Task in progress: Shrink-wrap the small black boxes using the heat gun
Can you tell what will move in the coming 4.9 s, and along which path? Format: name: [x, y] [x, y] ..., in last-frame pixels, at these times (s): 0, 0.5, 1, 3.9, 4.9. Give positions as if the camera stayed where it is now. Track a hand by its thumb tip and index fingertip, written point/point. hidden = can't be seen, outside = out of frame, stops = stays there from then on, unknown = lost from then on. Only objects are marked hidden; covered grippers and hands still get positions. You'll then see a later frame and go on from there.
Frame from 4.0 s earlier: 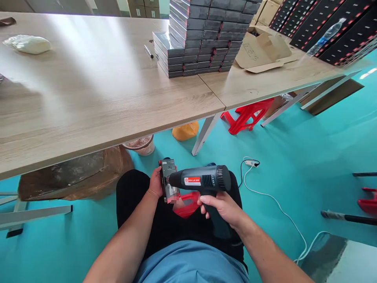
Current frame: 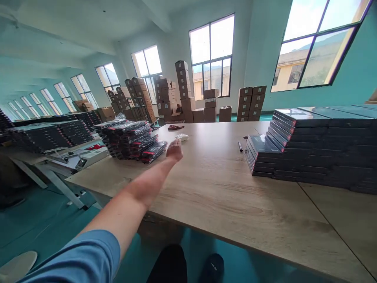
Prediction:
small black box: [175, 144] [155, 143] outside outside outside
left hand: [187, 154]/[184, 141] [155, 155]/[154, 151] outside [216, 278]/outside outside

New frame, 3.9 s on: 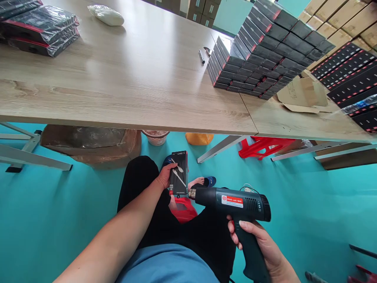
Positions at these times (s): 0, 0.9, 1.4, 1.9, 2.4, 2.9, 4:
heat gun: [239, 206] [221, 208] [222, 174] [222, 193] [226, 195] [216, 194] [238, 189]
small black box: [179, 173] [178, 177] [178, 177] [179, 177] [180, 178] [183, 172] [182, 180]
left hand: [178, 162]/[185, 167] [185, 167]/[179, 169] unknown
right hand: [237, 219]/[228, 217] [216, 226]/[214, 229] [214, 185]/[213, 189] [218, 209]/[216, 210] [221, 207]/[215, 203] [215, 207]/[210, 207] [235, 198]/[228, 195]

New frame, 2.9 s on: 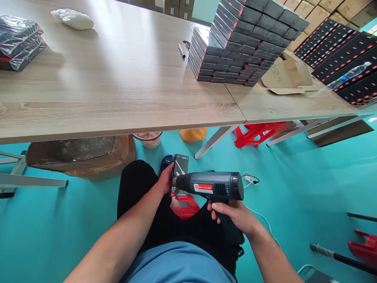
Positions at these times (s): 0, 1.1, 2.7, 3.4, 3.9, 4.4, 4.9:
heat gun: [212, 187] [234, 179] [216, 165] [216, 181] [218, 183] [205, 199] [223, 183]
small black box: [180, 171] [180, 179] [179, 179] [177, 175] [177, 173] [173, 170] [169, 165]
left hand: [175, 163]/[184, 166] [177, 164]/[187, 170] [176, 165]/[182, 168] [173, 164]/[182, 167] [172, 163]/[182, 164] [167, 159]/[178, 159] [160, 158]/[166, 158]
right hand: [211, 200]/[208, 201] [231, 189]/[225, 187] [209, 184]/[207, 187] [218, 199]/[219, 201] [217, 203]/[218, 208] [208, 216]/[207, 220] [215, 199]/[210, 202]

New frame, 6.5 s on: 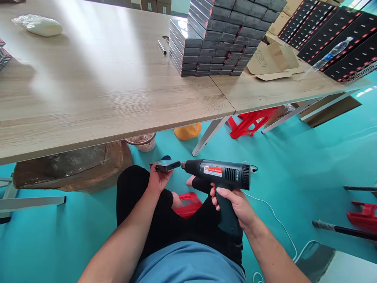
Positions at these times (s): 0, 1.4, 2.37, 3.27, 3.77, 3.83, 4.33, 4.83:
heat gun: [220, 174] [220, 167] [207, 191] [218, 189] [228, 175] [228, 174] [208, 180] [204, 175]
small black box: [166, 166] [173, 177] [172, 176] [171, 178] [171, 180] [172, 181] [175, 176] [173, 175]
left hand: [156, 162]/[162, 160] [171, 174]/[172, 171] [169, 172]/[169, 170] unknown
right hand: [216, 187]/[211, 185] [215, 181]/[211, 180] [212, 211]/[215, 210] [221, 205]/[214, 202] [228, 185]/[222, 183] [228, 185]/[222, 183] [209, 199]/[206, 199] [202, 198]/[205, 200]

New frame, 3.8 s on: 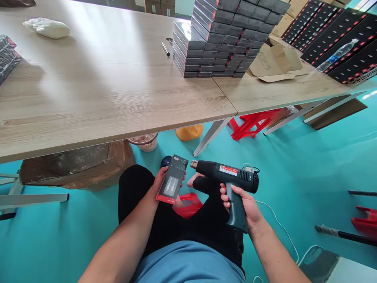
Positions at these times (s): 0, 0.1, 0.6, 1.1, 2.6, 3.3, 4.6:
heat gun: [230, 176] [230, 175] [210, 181] [206, 175] [212, 183] [223, 178] [220, 179]
small black box: [173, 180] [173, 181] [177, 176] [174, 176] hidden [167, 169] [177, 179]
right hand: [230, 186]/[223, 184] [229, 186]/[223, 184] [210, 200]/[208, 199] [203, 198]/[206, 200] [212, 199]/[209, 199] [222, 191]/[216, 189] [216, 195]/[211, 194]

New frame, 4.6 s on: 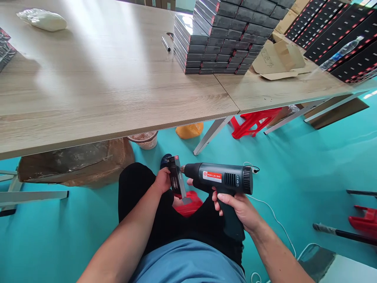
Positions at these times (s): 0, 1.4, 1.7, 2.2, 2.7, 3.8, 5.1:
heat gun: [220, 178] [218, 168] [217, 168] [223, 168] [225, 169] [214, 169] [220, 162]
small black box: [177, 177] [176, 169] [177, 170] [176, 168] [178, 168] [175, 168] [174, 172]
right hand: [217, 193]/[212, 192] [215, 186]/[211, 185] [212, 187]/[210, 189] [223, 182]/[219, 181] [222, 182]/[219, 182] [209, 186]/[206, 186] [216, 178]/[212, 177]

